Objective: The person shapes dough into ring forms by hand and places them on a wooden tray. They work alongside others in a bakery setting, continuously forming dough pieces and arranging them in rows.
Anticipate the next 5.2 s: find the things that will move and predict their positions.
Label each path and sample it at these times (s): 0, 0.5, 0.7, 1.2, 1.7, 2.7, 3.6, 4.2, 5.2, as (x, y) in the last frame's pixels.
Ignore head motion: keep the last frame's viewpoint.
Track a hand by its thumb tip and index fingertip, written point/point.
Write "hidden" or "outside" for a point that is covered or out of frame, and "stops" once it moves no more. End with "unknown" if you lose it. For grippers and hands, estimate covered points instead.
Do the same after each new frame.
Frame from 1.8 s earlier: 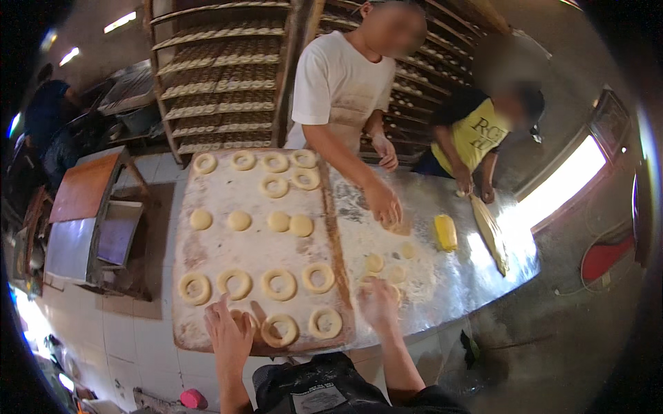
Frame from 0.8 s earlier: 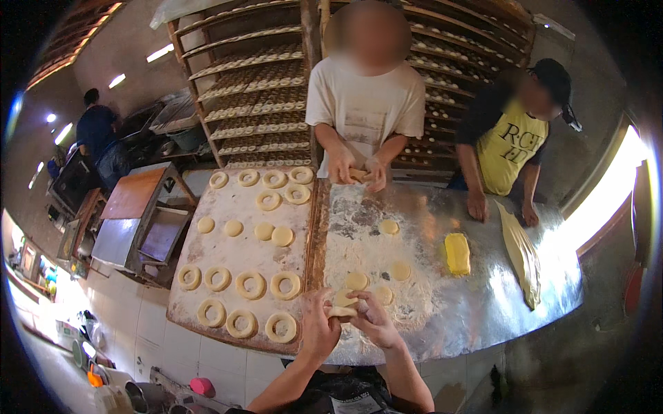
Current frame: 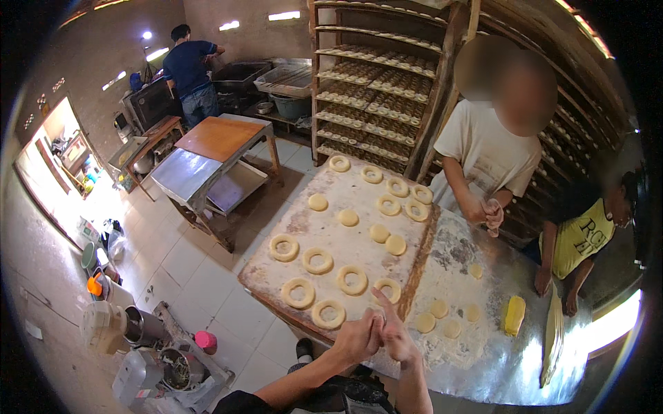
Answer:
dough piece: (377, 325) (300, 298) (280, 283) (257, 261) (263, 273) stops
dough piece: (396, 244) (396, 244) (396, 244) (396, 244) (396, 244) (390, 246) (475, 331) (459, 316) (404, 264)
dough piece: (379, 233) (379, 233) (379, 233) (379, 233) (379, 233) (372, 239) hidden hidden (425, 322)
left hand: (379, 320)/(378, 319) (307, 289)/(309, 286) (294, 280)/(295, 277) (259, 247)/(245, 239) (265, 289)/(253, 259) (373, 241)/(377, 231) (458, 329)/(455, 320) (440, 315)/(447, 300) (399, 267)/(400, 266)
right hand: (390, 329)/(385, 302) (319, 291)/(309, 272) (288, 281)/(291, 272) (276, 249)/(298, 231) (271, 286)/(274, 252) (383, 253)/(395, 243) (464, 337)/(471, 332) (456, 324)/(455, 301) (431, 283)/(410, 261)

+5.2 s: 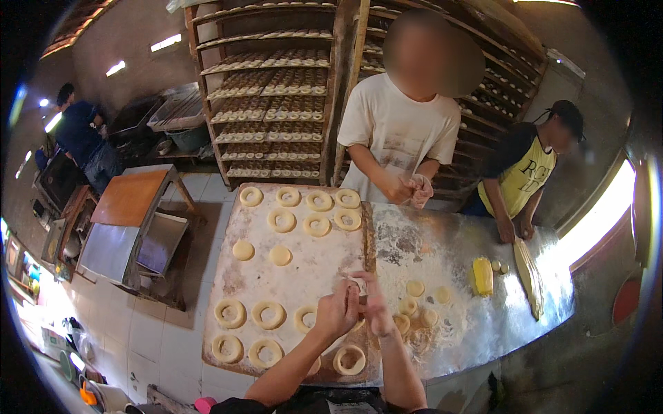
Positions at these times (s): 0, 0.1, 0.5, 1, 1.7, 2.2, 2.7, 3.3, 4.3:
dough piece: (359, 293) (366, 300) (371, 291) (354, 265) (347, 284) stops
dough piece: (401, 323) (401, 323) (401, 323) (401, 323) (401, 323) (429, 316) (444, 316) (400, 314) (321, 269)
left hand: (355, 290)/(354, 287) (353, 287)/(352, 281) (359, 274)/(356, 265) (347, 252)/(335, 232) (365, 294)/(362, 275) (422, 325)/(416, 318) (435, 316)/(427, 298) (392, 308)/(389, 303) (315, 256)/(313, 254)
right hand: (394, 297)/(364, 280) (399, 294)/(369, 273) (390, 270)/(373, 256) (366, 256)/(387, 240) (403, 329)/(413, 316) (425, 325)/(433, 305) (455, 307)/(440, 294) (416, 301)/(393, 289) (328, 254)/(324, 249)

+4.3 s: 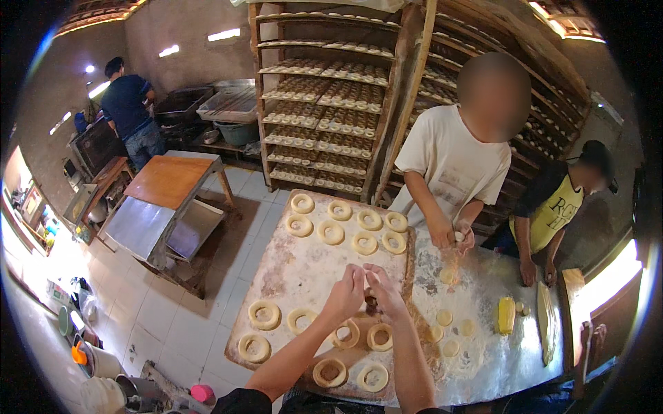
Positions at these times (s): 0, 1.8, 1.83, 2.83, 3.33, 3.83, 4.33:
dough piece: (367, 287) (348, 299) stops
dough piece: (450, 348) (451, 354) (449, 352) (341, 287) (327, 270) (312, 281) (310, 291)
left hand: (361, 273)/(358, 270) (447, 350)/(448, 326) (445, 348)/(446, 325) (336, 289)/(333, 281) (326, 264)/(323, 259) (305, 288)/(297, 256) (401, 316)/(398, 297)
right hand: (374, 273)/(368, 267) (472, 341)/(458, 331) (464, 342)/(453, 330) (358, 287)/(343, 274) (333, 262)/(332, 253) (317, 289)/(326, 255) (432, 336)/(442, 329)

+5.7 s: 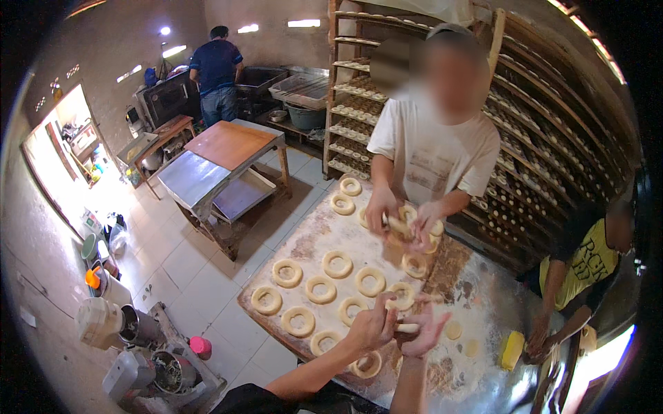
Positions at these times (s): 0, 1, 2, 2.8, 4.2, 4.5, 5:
dough piece: (407, 328) (331, 235) (309, 243) stops
dough piece: (471, 348) (471, 348) (471, 348) (469, 347) (416, 316) (357, 246) (330, 213)
left hand: (396, 309)/(391, 297) (323, 223)/(323, 222) (313, 240)/(308, 215) (471, 354)/(468, 343) (404, 297)/(401, 296) (356, 246)/(354, 246) (331, 209)/(332, 211)
right hand: (431, 311)/(413, 290) (349, 214)/(338, 211) (396, 297)/(406, 286) (467, 356)/(483, 344) (454, 309)/(426, 287) (384, 252)/(375, 239) (344, 205)/(343, 199)

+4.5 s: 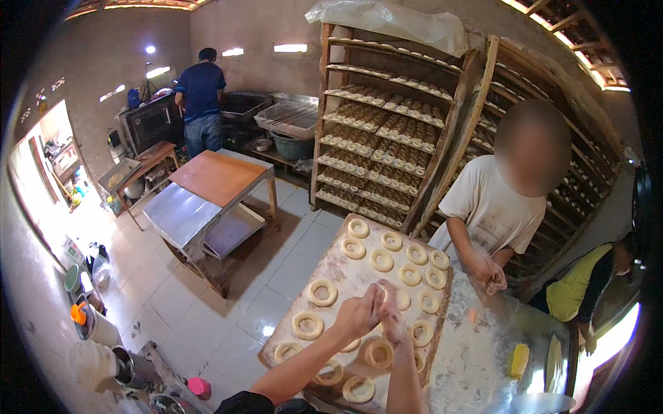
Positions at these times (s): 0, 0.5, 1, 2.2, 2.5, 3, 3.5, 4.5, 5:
dough piece: (381, 295) (348, 262) (340, 261) (336, 270) (336, 270) (336, 270) (336, 270) hidden hidden
dough piece: hidden hidden hidden hidden hidden hidden (391, 395) (473, 393) (468, 394)
left hand: (381, 295)/(376, 295) (348, 257)/(346, 257) (334, 259)/(327, 241) (227, 330)/(226, 320) (238, 386)/(233, 380) outside/(296, 411) (349, 395)/(345, 382) (410, 383)/(411, 373) (386, 361)/(390, 358)
right hand: (409, 298)/(395, 284) (364, 254)/(359, 246) (347, 264)/(368, 255) outside/(380, 393) outside outside outside/(403, 402) (458, 387)/(465, 377) (411, 378)/(414, 362)

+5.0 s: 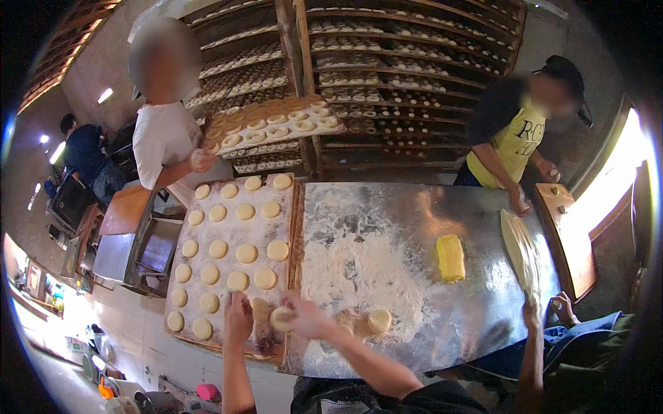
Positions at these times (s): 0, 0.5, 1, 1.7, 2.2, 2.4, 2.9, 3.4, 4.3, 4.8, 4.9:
dough piece: (282, 318) (394, 290) (383, 291) (365, 293) stops
dough piece: (237, 305) (358, 293) (356, 300) (293, 336) (246, 338) (243, 334) (253, 331) (267, 335) stops
dough piece: (265, 278) (265, 278) (265, 278) (265, 278) (265, 278) (265, 278) (265, 278) (265, 278) (284, 285) (384, 278) (375, 283)
dough piece: (238, 280) (238, 280) (238, 280) (238, 280) (238, 280) (238, 280) (238, 280) (238, 280) (260, 283) (335, 291) (345, 291)
left hand: (247, 305)/(245, 302) (356, 294)/(359, 282) (355, 306)/(352, 287) (285, 325)/(286, 319) (250, 325)/(254, 322) (247, 323)/(252, 320) (264, 324)/(265, 319) (267, 311)/(256, 291) (272, 291)/(268, 280) (344, 289)/(342, 276) (356, 290)/(353, 279)
right hand: (282, 317)/(284, 299) (390, 293)/(398, 281) (359, 291)/(363, 263) (320, 311)/(298, 302) (266, 341)/(263, 310) (268, 332)/(261, 308) (267, 336)/(272, 308) (284, 316)/(309, 297) (290, 288)/(297, 273) (385, 277)/(391, 268) (377, 284)/(383, 276)

